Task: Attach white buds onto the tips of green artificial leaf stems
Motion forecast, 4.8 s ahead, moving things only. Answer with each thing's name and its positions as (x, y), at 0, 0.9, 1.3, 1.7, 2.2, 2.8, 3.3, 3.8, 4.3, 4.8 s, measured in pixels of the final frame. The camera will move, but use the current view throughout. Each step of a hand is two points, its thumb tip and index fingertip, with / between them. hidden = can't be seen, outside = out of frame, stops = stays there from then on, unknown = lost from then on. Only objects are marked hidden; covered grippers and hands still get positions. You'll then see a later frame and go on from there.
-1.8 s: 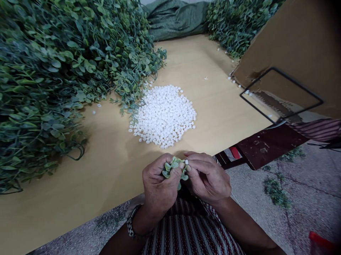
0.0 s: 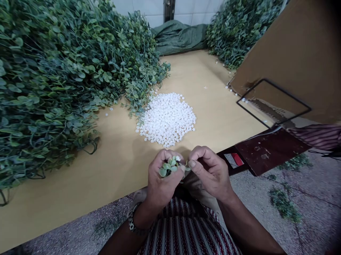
green artificial leaf sprig: (170, 166) (143, 166) (143, 163) (142, 161) (149, 163) (160, 161) (185, 162) stops
small white bud: (177, 158) (154, 159) (153, 156) (150, 153) (159, 154) (169, 153) (194, 152) stops
small white bud: hidden hidden hidden hidden hidden (185, 150) (203, 155) (206, 156) (203, 156) (200, 156)
left hand: (186, 164)/(175, 168) (159, 162)/(156, 164) (157, 158)/(154, 161) (158, 157)/(155, 160) (163, 159)/(160, 164) (174, 160)/(172, 164) (201, 161)/(198, 164) (203, 160)/(198, 166) (201, 158)/(194, 166) (198, 159)/(195, 165)
right hand: (189, 161)/(192, 166) (170, 151)/(166, 152) (170, 148)/(166, 149) (167, 146)/(164, 148) (174, 153)/(173, 154) (191, 151)/(185, 153) (205, 154)/(204, 160) (209, 157)/(207, 159) (205, 158)/(204, 159) (201, 159)/(199, 157)

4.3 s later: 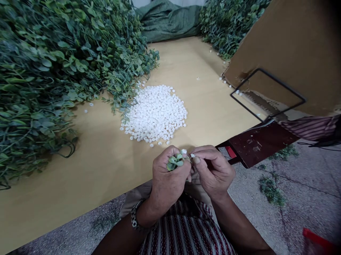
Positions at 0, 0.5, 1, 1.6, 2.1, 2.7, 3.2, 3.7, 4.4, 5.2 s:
green artificial leaf sprig: (175, 161) (176, 161) (178, 162) (178, 162) (181, 163) (182, 168) (170, 161) (170, 161) (172, 163) (174, 165)
small white bud: hidden hidden hidden hidden hidden hidden hidden hidden (199, 131) (196, 139)
left hand: (190, 158)/(183, 168) (188, 159)/(184, 166) (187, 159)/(184, 166) (186, 157)/(184, 165) (192, 163)/(187, 166) (185, 157)/(184, 166) (174, 150)/(174, 151) (171, 147)/(171, 152) (173, 149)/(173, 152) (175, 150)/(177, 156)
right hand: (195, 157)/(193, 159) (190, 159)/(187, 158) (191, 159)/(188, 159) (190, 160)/(188, 160) (199, 157)/(196, 152) (191, 162)/(187, 163) (184, 126)/(181, 129) (196, 131)/(188, 131) (204, 133)/(196, 131) (196, 137)/(197, 139)

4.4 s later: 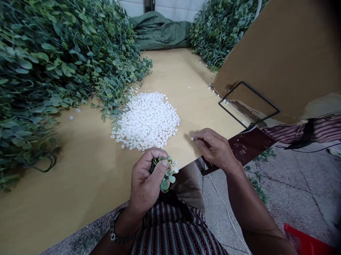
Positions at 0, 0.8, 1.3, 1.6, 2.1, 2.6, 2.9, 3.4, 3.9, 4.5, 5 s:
green artificial leaf sprig: (167, 174) (169, 175) (174, 176) (174, 175) (176, 174) (176, 173) (177, 174) (177, 175) stops
small white bud: (192, 139) (190, 147) (180, 159) (179, 160) (178, 158) (180, 158) (179, 159) stops
left hand: (168, 158)/(168, 161) (170, 160)/(172, 165) (173, 163)/(175, 172) (172, 162)/(175, 171) (171, 163)/(173, 170) (171, 163)/(173, 168) (171, 164)/(174, 170) (171, 164)/(175, 171) (172, 163)/(177, 170) stops
right hand: (197, 141)/(190, 139) (190, 146)/(191, 147) (180, 160)/(182, 162) (180, 159)/(181, 164) (181, 159)/(181, 163) (181, 159)/(181, 163) (181, 160)/(180, 163) (182, 160)/(180, 163) (181, 161)/(179, 162) (180, 162)/(178, 165) (180, 163)/(178, 165)

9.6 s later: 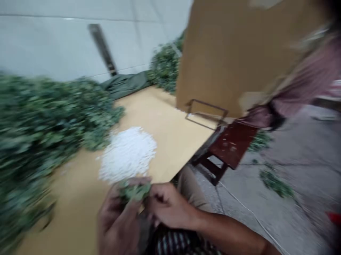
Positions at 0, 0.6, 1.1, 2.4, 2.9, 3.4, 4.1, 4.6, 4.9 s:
green artificial leaf sprig: (134, 192) (136, 193) (137, 194) (122, 199) (129, 201) (126, 201) (82, 232) (88, 227) (107, 217)
small white bud: hidden hidden hidden (146, 172) (147, 188) hidden hidden hidden hidden
right hand: (138, 202)/(146, 212) (142, 210)/(151, 224) (146, 204)/(156, 219) (149, 172)/(148, 177) (146, 188)/(149, 189) (149, 184)/(149, 187) (127, 202)/(125, 207) (131, 202)/(130, 211) (144, 188)/(133, 194)

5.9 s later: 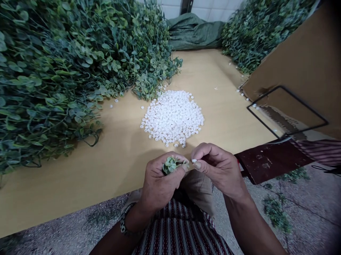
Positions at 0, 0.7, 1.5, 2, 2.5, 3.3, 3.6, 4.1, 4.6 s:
green artificial leaf sprig: (171, 166) (186, 170) (185, 168) (185, 168) (184, 167) (188, 171) (192, 171) (181, 169) (167, 159)
small white bud: (194, 161) (203, 165) (200, 164) (197, 163) (196, 163) hidden hidden (199, 174) (184, 161)
left hand: (187, 163)/(188, 167) (200, 169)/(203, 173) (194, 168)/(198, 175) (193, 166)/(196, 174) (193, 163)/(195, 170) (195, 175)/(190, 170) (201, 173)/(194, 173) (188, 164)/(185, 169) (175, 157)/(174, 162)
right hand: (193, 162)/(196, 162) (205, 164)/(204, 166) (202, 166)/(201, 167) (199, 167)/(198, 166) (197, 168)/(196, 166) (203, 167)/(201, 168) (199, 168)/(198, 172) (201, 157)/(197, 159) (188, 147)/(185, 151)

